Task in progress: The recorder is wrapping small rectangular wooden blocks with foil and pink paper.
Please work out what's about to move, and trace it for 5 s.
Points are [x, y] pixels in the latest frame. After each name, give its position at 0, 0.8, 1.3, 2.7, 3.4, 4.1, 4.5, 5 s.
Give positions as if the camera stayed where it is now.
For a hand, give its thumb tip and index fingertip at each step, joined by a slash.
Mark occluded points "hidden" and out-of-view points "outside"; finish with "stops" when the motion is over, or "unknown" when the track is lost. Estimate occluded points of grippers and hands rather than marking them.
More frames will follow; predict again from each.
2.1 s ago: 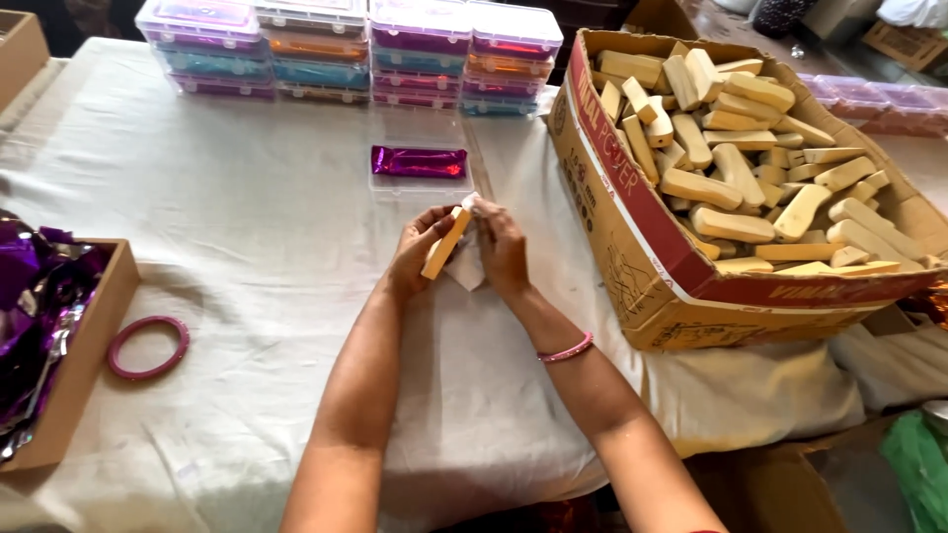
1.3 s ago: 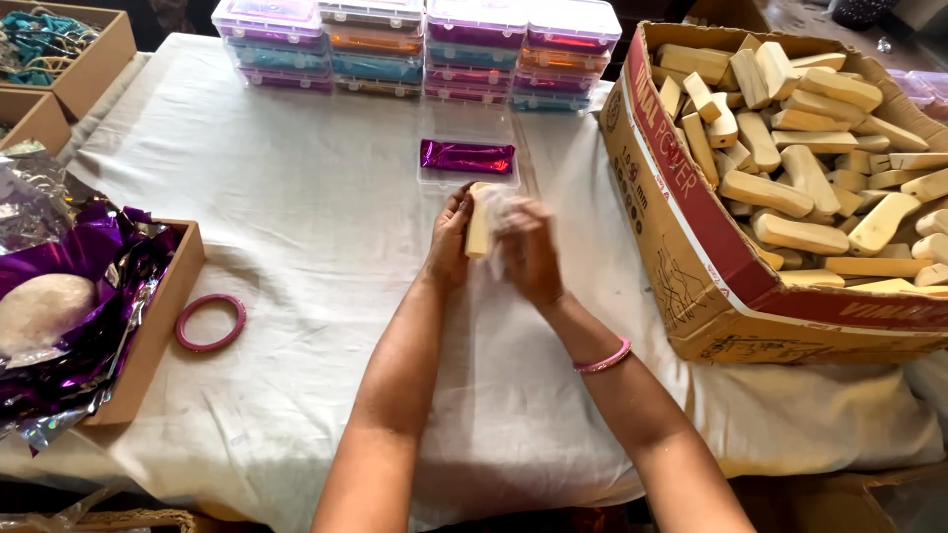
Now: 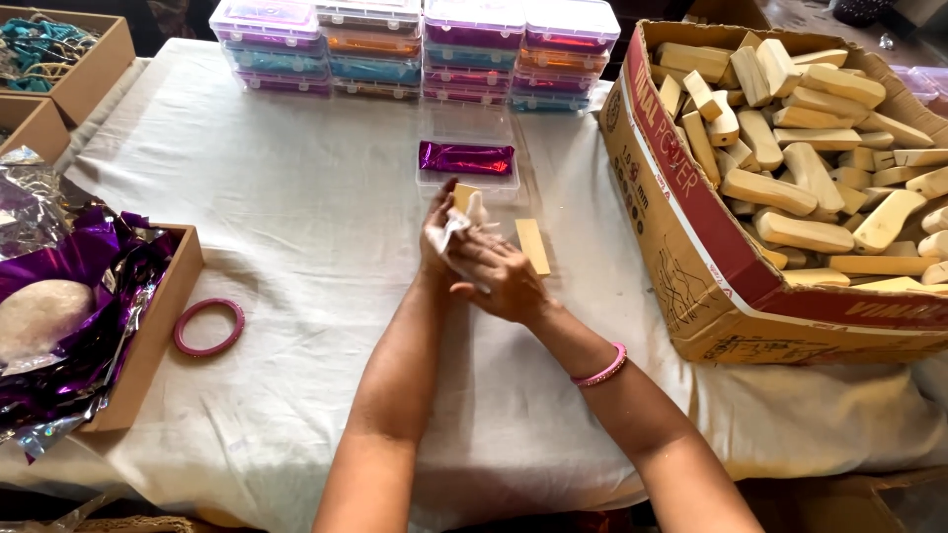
small rectangular wooden block: [464, 207] [478, 225] [466, 241] [476, 249] [476, 216] [481, 244] [486, 215] [476, 210]
small white wiping cloth: [461, 231] [523, 187] [486, 192] [488, 222] [451, 260] [492, 215] [456, 243] [463, 237]
left hand: [448, 198]/[462, 181] [475, 203]/[478, 189] [455, 205]/[475, 197] [476, 205]/[497, 200] [460, 192]/[488, 192] [450, 194]/[498, 199] [424, 190]/[489, 191] [462, 200]/[475, 187]
right hand: [454, 282]/[456, 241] [512, 223]/[510, 196] [480, 241]/[478, 212] [502, 228]/[499, 202] [472, 252]/[469, 228] [493, 229]/[487, 214] [464, 258]/[466, 240] [481, 248]/[469, 233]

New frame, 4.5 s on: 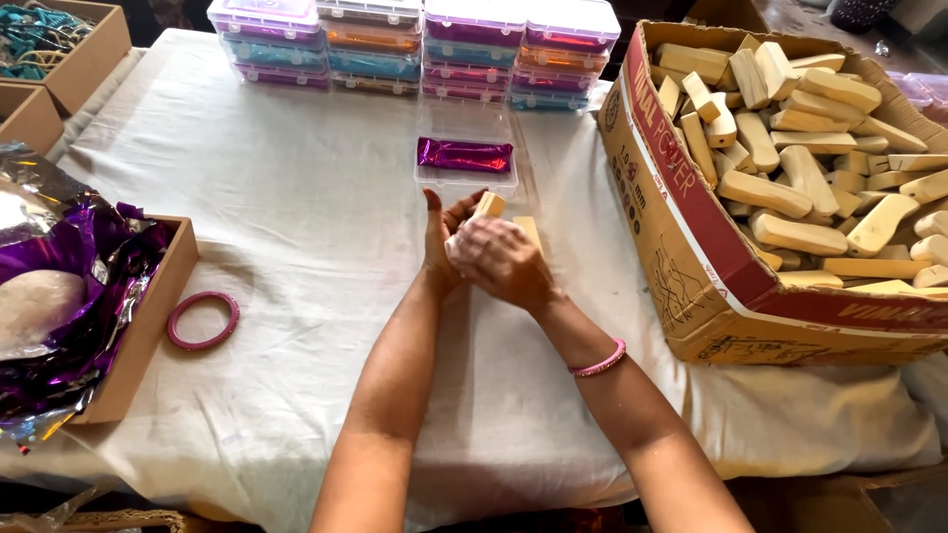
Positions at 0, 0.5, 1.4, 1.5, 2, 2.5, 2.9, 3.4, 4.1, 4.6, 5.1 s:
small rectangular wooden block: [486, 215] [480, 209] [453, 214] [462, 202] [454, 204] [461, 224] [459, 269] stops
small rectangular wooden block: [527, 234] [527, 234] [527, 234] [527, 234] [527, 234] [508, 228] [493, 223] [467, 229] [454, 232] [462, 232] [465, 204]
small white wiping cloth: [456, 243] [463, 237] [493, 214] [461, 227] [443, 237] [504, 229] [514, 212] [482, 182] [472, 200] [483, 191] [454, 220]
left hand: [424, 189]/[489, 190] [462, 200]/[476, 186] [446, 190]/[458, 171] [452, 195]/[466, 176] [411, 185]/[464, 177] [475, 200]/[474, 181] [492, 202]/[485, 179] [457, 191]/[474, 188] [454, 199]/[466, 185] [464, 201]/[473, 190] [455, 199]/[466, 182]
right hand: [464, 257]/[466, 240] [481, 247]/[469, 233] [498, 228]/[497, 208] [470, 246]/[473, 214] [449, 270]/[444, 224] [498, 235]/[506, 207] [504, 216]/[509, 198] [462, 248]/[479, 197] [467, 245]/[462, 219] [475, 235]/[474, 215] [464, 254]/[454, 233]

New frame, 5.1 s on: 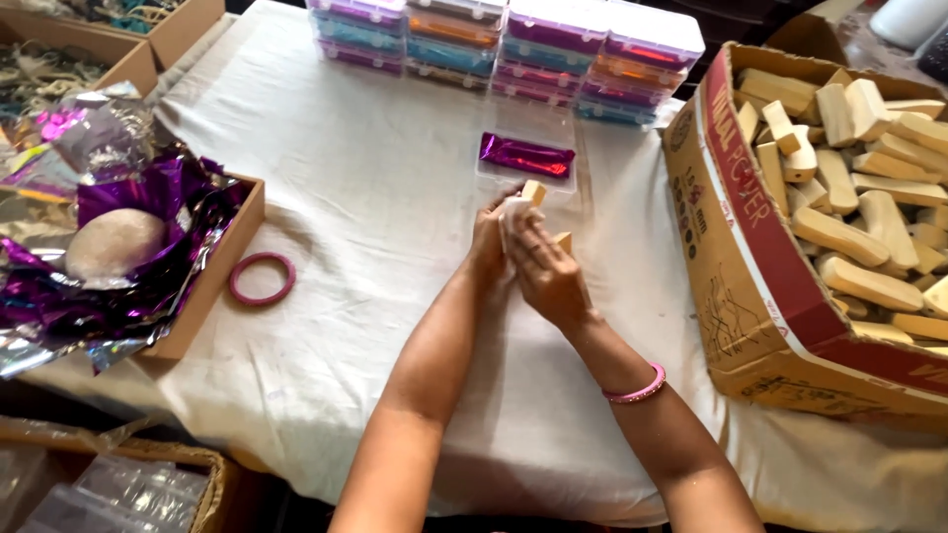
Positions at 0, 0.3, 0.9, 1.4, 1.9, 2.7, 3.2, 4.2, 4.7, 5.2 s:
small rectangular wooden block: [527, 204] [515, 230] [507, 231] [509, 200] [511, 216] [514, 242] [501, 210] [535, 249] [542, 258] [512, 209]
small white wiping cloth: [514, 219] [532, 177] [527, 204] [528, 206] [525, 209] [539, 196] [543, 232] [562, 199] [554, 209] [517, 241]
left hand: [513, 198]/[526, 183] [506, 191]/[531, 193] [513, 201]/[525, 193] [499, 190]/[512, 177] [505, 186]/[537, 197] [511, 204]/[537, 194] [482, 188]/[503, 183] [508, 191]/[562, 202] [518, 194]/[569, 203] [497, 190]/[511, 177]
right hand: [519, 254]/[513, 232] [533, 221]/[523, 196] [531, 243]/[519, 225] [525, 245]/[515, 225] [524, 248]/[511, 231] [527, 244]/[526, 210] [544, 250]/[540, 232] [524, 247]/[548, 193] [540, 234]/[552, 192] [524, 257]/[514, 246]

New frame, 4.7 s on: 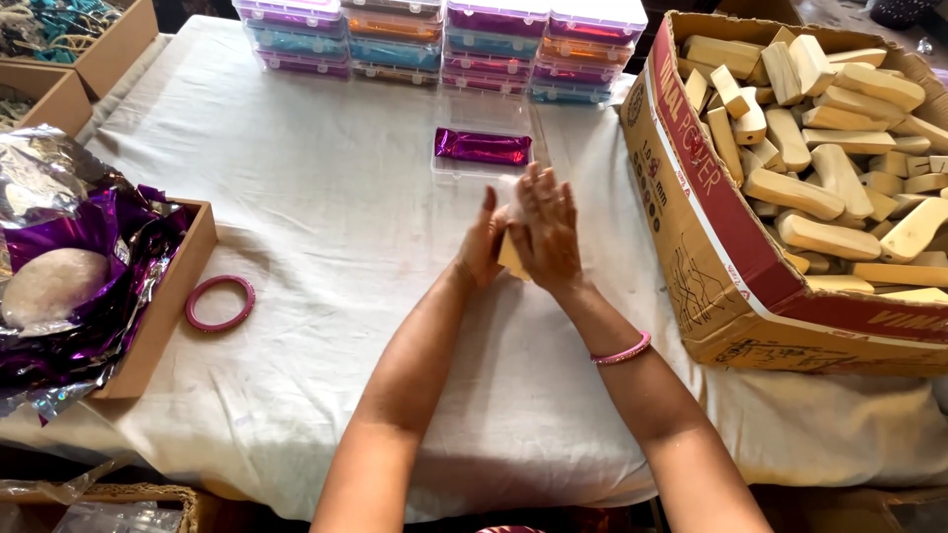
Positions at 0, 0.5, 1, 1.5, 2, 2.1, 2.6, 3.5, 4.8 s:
small rectangular wooden block: [511, 249] [477, 203] [499, 203] [478, 200] [477, 204] [487, 208] [489, 216] [477, 201] [499, 238]
small white wiping cloth: [518, 198] [485, 234] [491, 215] [469, 217] [476, 228] [491, 223] [493, 213] [468, 244] [521, 185]
left hand: [480, 187]/[534, 191] [462, 185]/[475, 171] [476, 186]/[492, 178] [427, 182]/[477, 171] [423, 183]/[480, 171] [432, 182]/[493, 175] [437, 184]/[496, 177] [469, 189]/[477, 176] [484, 188]/[513, 188]
right hand: [507, 225]/[514, 182] [493, 250]/[483, 239] [500, 240]/[496, 228] [486, 249]/[467, 230] [481, 252]/[472, 241] [487, 242]/[480, 229] [490, 241]/[479, 219] [481, 249]/[474, 218] [505, 226]/[503, 201]

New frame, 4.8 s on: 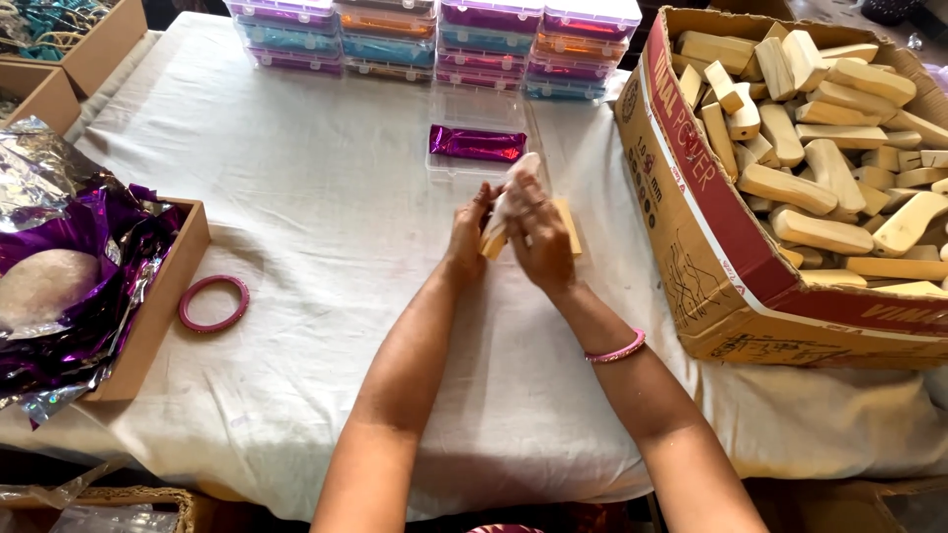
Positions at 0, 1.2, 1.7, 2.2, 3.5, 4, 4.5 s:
small rectangular wooden block: [566, 227] [566, 227] [566, 227] hidden hidden hidden [527, 245]
small rectangular wooden block: [496, 234] [494, 214] [488, 233] [497, 205] [463, 207] [463, 207] [479, 197]
small white wiping cloth: [518, 181] hidden [495, 202] [563, 190] [499, 213] [486, 210] [527, 194]
left hand: [481, 184]/[510, 184] [477, 180]/[504, 190] [479, 184]/[503, 185] [506, 192]/[496, 186] [509, 210]/[526, 201] [490, 199]/[501, 184] [512, 213]/[511, 197]
right hand: [503, 222]/[500, 197] [504, 220]/[504, 195] [503, 225]/[498, 206] [551, 202]/[555, 183] [499, 230]/[505, 191] [499, 224]/[507, 181] [530, 201]/[533, 190]

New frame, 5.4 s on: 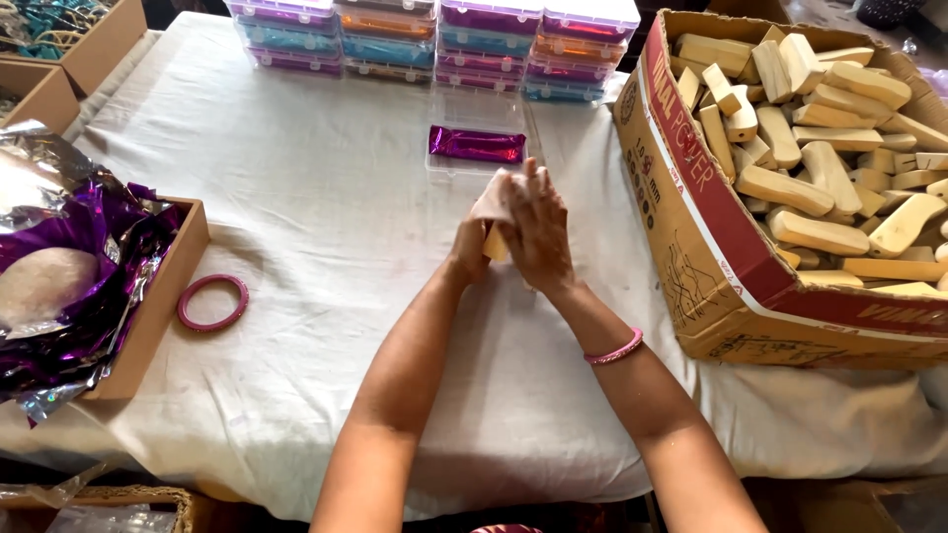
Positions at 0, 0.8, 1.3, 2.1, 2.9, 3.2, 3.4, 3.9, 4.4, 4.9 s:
small rectangular wooden block: hidden [507, 259] [511, 236] hidden [488, 236] [488, 236] hidden hidden hidden hidden
small rectangular wooden block: [495, 238] [487, 213] [479, 227] [479, 252] [472, 225] [462, 210] [476, 237] [468, 197] [488, 237] [457, 209]
small white wiping cloth: [496, 197] [518, 203] [538, 202] [492, 207] [520, 217] [477, 231] [486, 205] [482, 209] [488, 217] [469, 224]
left hand: [490, 196]/[514, 184] [489, 195]/[492, 181] [471, 203]/[471, 187] [445, 191]/[489, 186] [461, 198]/[474, 195] [450, 199]/[463, 192] [466, 201]/[489, 193] [463, 200]/[457, 170] [490, 246]/[478, 197] [440, 185]/[445, 165]
right hand: [500, 221]/[506, 177] [515, 210]/[520, 204] [534, 199]/[541, 194] [493, 232]/[495, 216] [505, 231]/[519, 213] [474, 246]/[484, 226] [474, 243]/[486, 197] [484, 236]/[476, 219] [502, 229]/[492, 210] [473, 248]/[469, 234]

